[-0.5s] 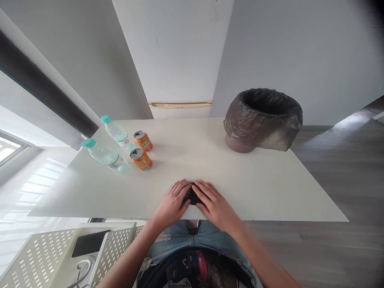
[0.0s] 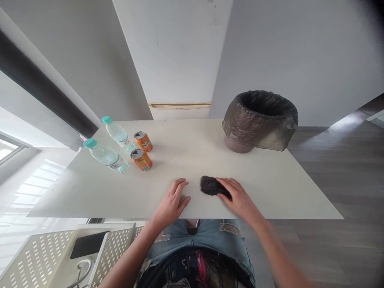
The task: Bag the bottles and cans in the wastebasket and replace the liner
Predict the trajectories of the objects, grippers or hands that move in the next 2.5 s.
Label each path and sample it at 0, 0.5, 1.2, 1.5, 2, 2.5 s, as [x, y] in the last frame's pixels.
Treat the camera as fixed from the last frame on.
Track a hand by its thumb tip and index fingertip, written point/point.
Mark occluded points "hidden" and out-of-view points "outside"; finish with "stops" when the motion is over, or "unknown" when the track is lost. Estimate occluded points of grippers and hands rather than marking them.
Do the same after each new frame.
folded black trash bag: [215, 187] [285, 187] [273, 184] [276, 182] stops
left hand: [187, 197]/[190, 184] [188, 197]/[191, 190] stops
right hand: [219, 193]/[216, 179] [282, 191]/[288, 182] [284, 193]/[273, 178] [289, 191]/[282, 169] [268, 131]/[271, 118] [268, 120]/[264, 115]

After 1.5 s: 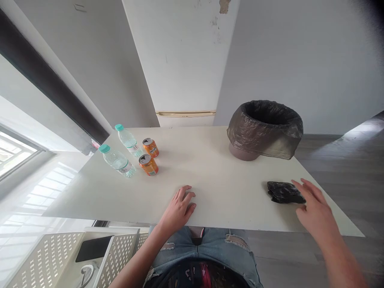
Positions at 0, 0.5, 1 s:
right hand: [299, 202]/[291, 178] [273, 139]/[275, 127] [272, 128]/[269, 123]

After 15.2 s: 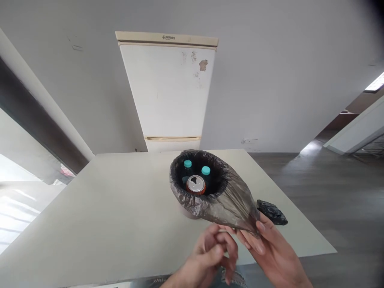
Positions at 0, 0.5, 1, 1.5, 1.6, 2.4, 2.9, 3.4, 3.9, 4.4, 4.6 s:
translucent gray bin liner: [211, 192] [209, 188] [199, 183] [196, 175] [195, 175] [197, 172] [197, 170] [194, 167] [194, 169] stops
left hand: [224, 249]/[234, 235] [171, 202]/[174, 198] [152, 173]/[157, 167] [133, 175]/[122, 165] [144, 182]/[131, 168] [147, 161]/[140, 163] [135, 158]/[128, 163] [159, 154]/[162, 161] [147, 155]/[149, 154] [156, 183]/[160, 161] [154, 157]/[157, 159]
right hand: [255, 220]/[249, 226] [257, 199]/[244, 197] [235, 170]/[234, 165] [252, 167]/[254, 159] [246, 174]/[253, 159] [244, 157]/[245, 161] [245, 156]/[254, 163] [221, 152]/[217, 157] [226, 152]/[225, 151] [230, 175]/[221, 156] [227, 157]/[219, 154]

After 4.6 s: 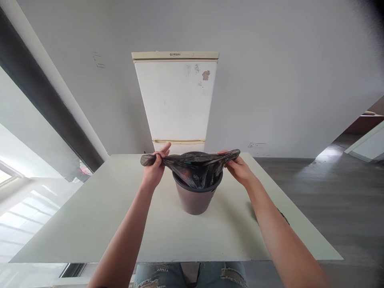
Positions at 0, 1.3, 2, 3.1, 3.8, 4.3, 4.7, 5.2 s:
mauve plastic wastebasket: [196, 190] [196, 190] [196, 190] [196, 190] [196, 190] [197, 191] [197, 183] [198, 178]
translucent gray bin liner: [196, 168] [196, 171] [194, 172] [196, 171] [197, 172] [207, 145] [289, 135] [281, 196]
left hand: [160, 154]/[163, 157] [198, 162]/[196, 161] [189, 151]/[190, 161] [179, 154]/[181, 153] [189, 155]/[184, 140] [180, 157]/[181, 148] [187, 177]/[178, 161] [205, 191]/[182, 165]
right hand: [225, 157]/[219, 155] [193, 160]/[195, 163] [200, 162]/[193, 160] [215, 167]/[224, 179] [193, 149]/[196, 161] [246, 85]/[235, 110] outside [346, 177]/[359, 189]

